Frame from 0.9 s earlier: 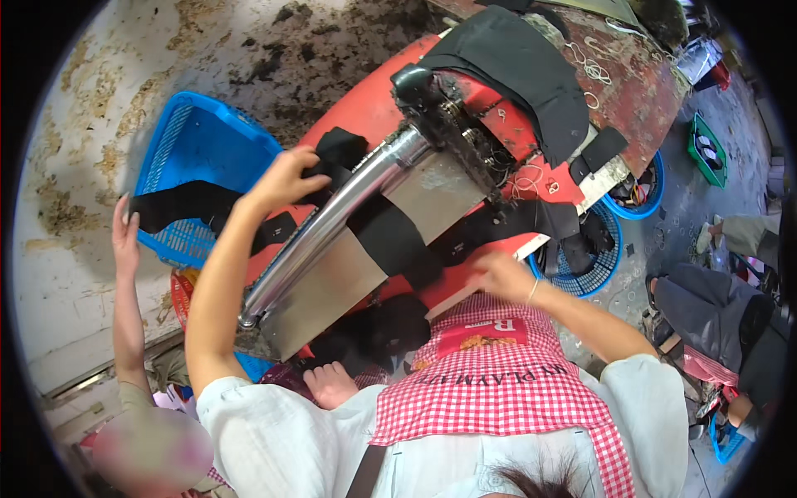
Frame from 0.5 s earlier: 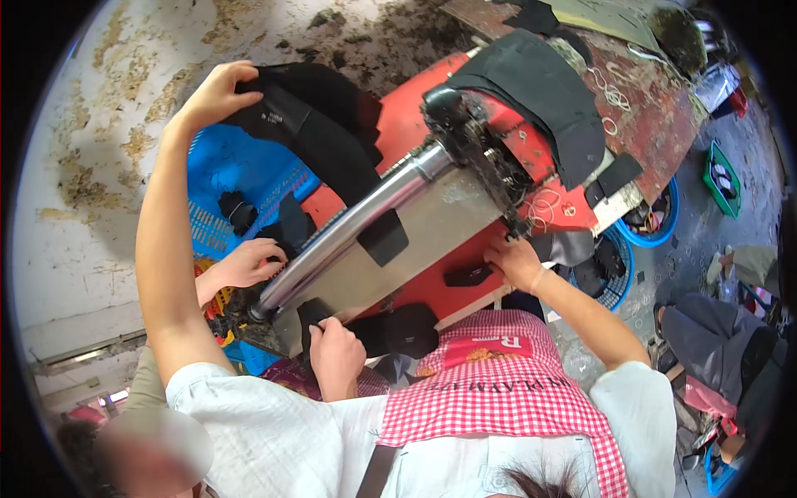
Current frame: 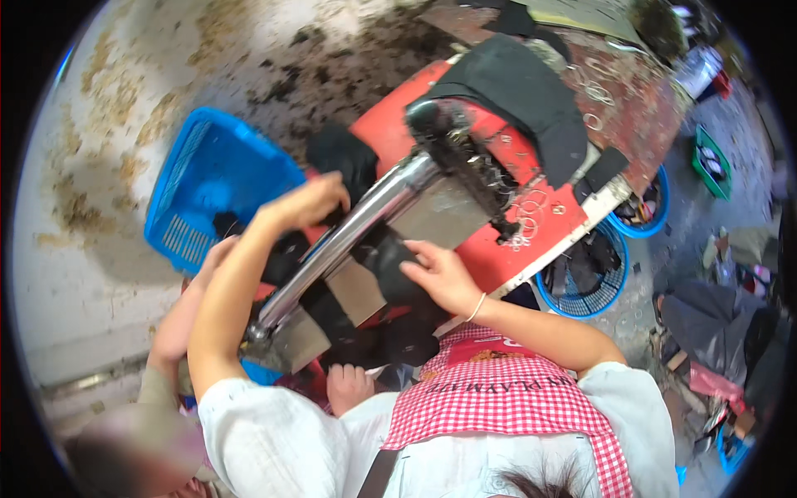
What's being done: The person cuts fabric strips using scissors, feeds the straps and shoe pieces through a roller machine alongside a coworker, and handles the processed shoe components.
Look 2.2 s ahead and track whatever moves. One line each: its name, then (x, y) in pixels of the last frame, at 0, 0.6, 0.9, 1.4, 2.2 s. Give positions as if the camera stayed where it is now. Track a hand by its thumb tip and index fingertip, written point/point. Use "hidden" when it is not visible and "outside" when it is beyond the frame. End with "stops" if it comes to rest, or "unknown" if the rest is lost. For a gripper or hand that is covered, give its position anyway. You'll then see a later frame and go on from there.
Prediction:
bunch of black fabric shoe pieces: (341, 162) (286, 123) (290, 43) hidden hidden
stack of dark gray fabric shoe pieces: (523, 90) (523, 90) (523, 90) (503, 92) outside
black fabric strip: (389, 259) (320, 179) hidden hidden hidden
white rubber band: hidden hidden (591, 212) (558, 169) (697, 123)
left hand: (333, 197)/(338, 199) (234, 109)/(232, 96) outside (549, 181)/(559, 136) unknown
right hand: (408, 271)/(406, 250) (540, 220)/(540, 213) (596, 215)/(595, 214) (549, 166)/(540, 164) (663, 129)/(683, 45)

